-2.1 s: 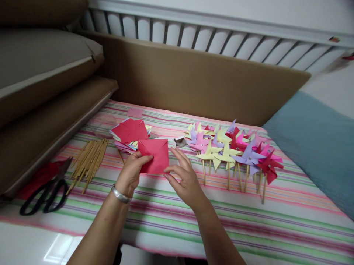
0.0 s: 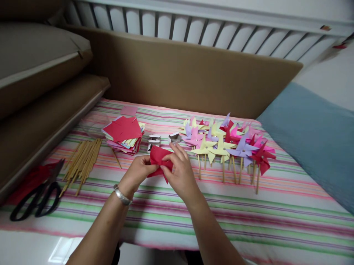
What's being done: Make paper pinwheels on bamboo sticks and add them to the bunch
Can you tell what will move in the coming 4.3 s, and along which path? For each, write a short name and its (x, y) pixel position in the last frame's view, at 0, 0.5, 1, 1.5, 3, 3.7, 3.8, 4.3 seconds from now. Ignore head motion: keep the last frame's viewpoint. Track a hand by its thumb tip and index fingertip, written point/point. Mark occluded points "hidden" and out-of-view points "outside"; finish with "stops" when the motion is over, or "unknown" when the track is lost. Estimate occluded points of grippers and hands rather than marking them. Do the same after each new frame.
red paper pinwheel: (160, 160) (170, 171) (171, 163) (166, 161) (159, 161) (162, 166) (163, 167) (166, 175)
left hand: (163, 167)/(162, 164) (165, 178)/(166, 180) (164, 160)/(162, 150) (167, 159)/(167, 158) (164, 163)/(164, 159) (163, 166)/(163, 165) (163, 168)/(163, 168) (168, 176)/(166, 171)
right hand: (165, 165)/(163, 159) (173, 175)/(166, 150) (172, 162)/(174, 146) (166, 158)/(171, 145) (164, 163)/(163, 164) (167, 165)/(166, 150) (169, 166)/(167, 148) (169, 174)/(162, 161)

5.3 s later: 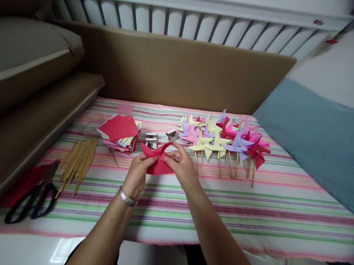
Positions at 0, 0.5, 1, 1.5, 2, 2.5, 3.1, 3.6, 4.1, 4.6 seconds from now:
red paper pinwheel: (158, 160) (140, 153) (144, 155) (145, 156) (153, 158) (153, 158) (154, 157) (98, 145) (82, 145) (99, 145)
small metal pin: hidden hidden hidden hidden hidden hidden (159, 160) (113, 175) hidden hidden
left hand: (160, 157)/(159, 154) (141, 149)/(138, 149) (147, 152)/(144, 153) (147, 152)/(145, 153) (159, 158)/(158, 157) (160, 158)/(160, 156) (160, 159)/(159, 156) (104, 148)/(104, 140) (83, 147)/(82, 140) (104, 146)/(102, 140)
right hand: (165, 156)/(169, 142) (158, 166)/(151, 160) (162, 162)/(158, 164) (161, 164)/(157, 166) (161, 161)/(159, 163) (161, 161)/(160, 162) (165, 157)/(166, 153) (156, 162)/(157, 156) (145, 167)/(141, 168) (158, 164)/(153, 164)

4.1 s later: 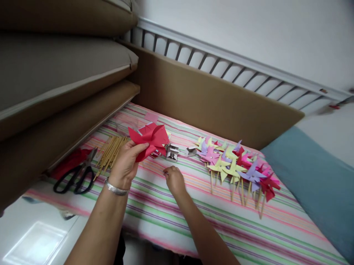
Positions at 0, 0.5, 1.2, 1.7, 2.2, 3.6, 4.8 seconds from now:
red paper pinwheel: (149, 142) (160, 145) (163, 149) (174, 156) (190, 165) (190, 166) (192, 169)
small metal pin: hidden hidden hidden (193, 171) (218, 167) (212, 167) (215, 169)
left hand: (152, 144)/(149, 138) (165, 147)/(161, 142) (167, 151)/(165, 147) (178, 156)/(174, 154) (197, 166)/(195, 163) (198, 169)/(197, 166) (199, 172)/(197, 168)
right hand: (167, 173)/(162, 172) (179, 173)/(173, 172) (168, 171)/(165, 172) (188, 172)/(184, 172) (198, 170)/(195, 169) (196, 172)/(194, 171) (196, 171)/(197, 173)

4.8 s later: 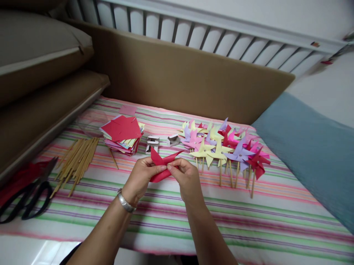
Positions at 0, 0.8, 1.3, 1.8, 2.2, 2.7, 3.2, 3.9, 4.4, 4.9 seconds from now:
red paper pinwheel: (163, 163) (160, 165) (171, 217) (90, 169) (118, 164) (171, 181) (169, 175) (168, 173) (170, 176) (170, 177)
bamboo stick: (114, 158) (114, 158) (114, 158) (129, 159) (144, 160) (166, 162) (166, 162) (189, 161) (179, 159) (169, 165)
left hand: (169, 166)/(168, 161) (168, 166)/(167, 162) (173, 215)/(183, 217) (91, 165)/(90, 162) (117, 163)/(118, 158) (168, 174)/(170, 177) (162, 167)/(167, 168) (161, 167)/(163, 167) (163, 170)/(166, 170) (160, 169)/(167, 168)

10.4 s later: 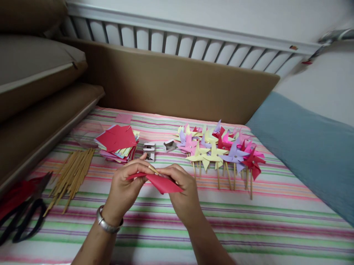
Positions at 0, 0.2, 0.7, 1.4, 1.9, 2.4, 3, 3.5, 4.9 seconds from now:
red paper pinwheel: (159, 183) (159, 182) (159, 180) (158, 179) (158, 179) (133, 162) (130, 159) (140, 164) (208, 163)
bamboo stick: (158, 173) (157, 172) (156, 170) (153, 169) (153, 169) (165, 172) (161, 171) (171, 189) (206, 180)
left hand: (153, 173)/(156, 174) (152, 173)/(156, 173) (152, 172)/(152, 173) (151, 173)/(152, 172) (151, 171)/(152, 172) (140, 162)/(135, 157) (141, 158)/(136, 153) (149, 169)/(144, 158) outside/(122, 246)
right hand: (163, 176)/(154, 172) (163, 176)/(154, 172) (164, 176)/(155, 170) (163, 178)/(154, 169) (162, 177)/(153, 168) (168, 176)/(165, 175) (165, 175)/(162, 174) (180, 199)/(175, 195) (202, 194)/(202, 190)

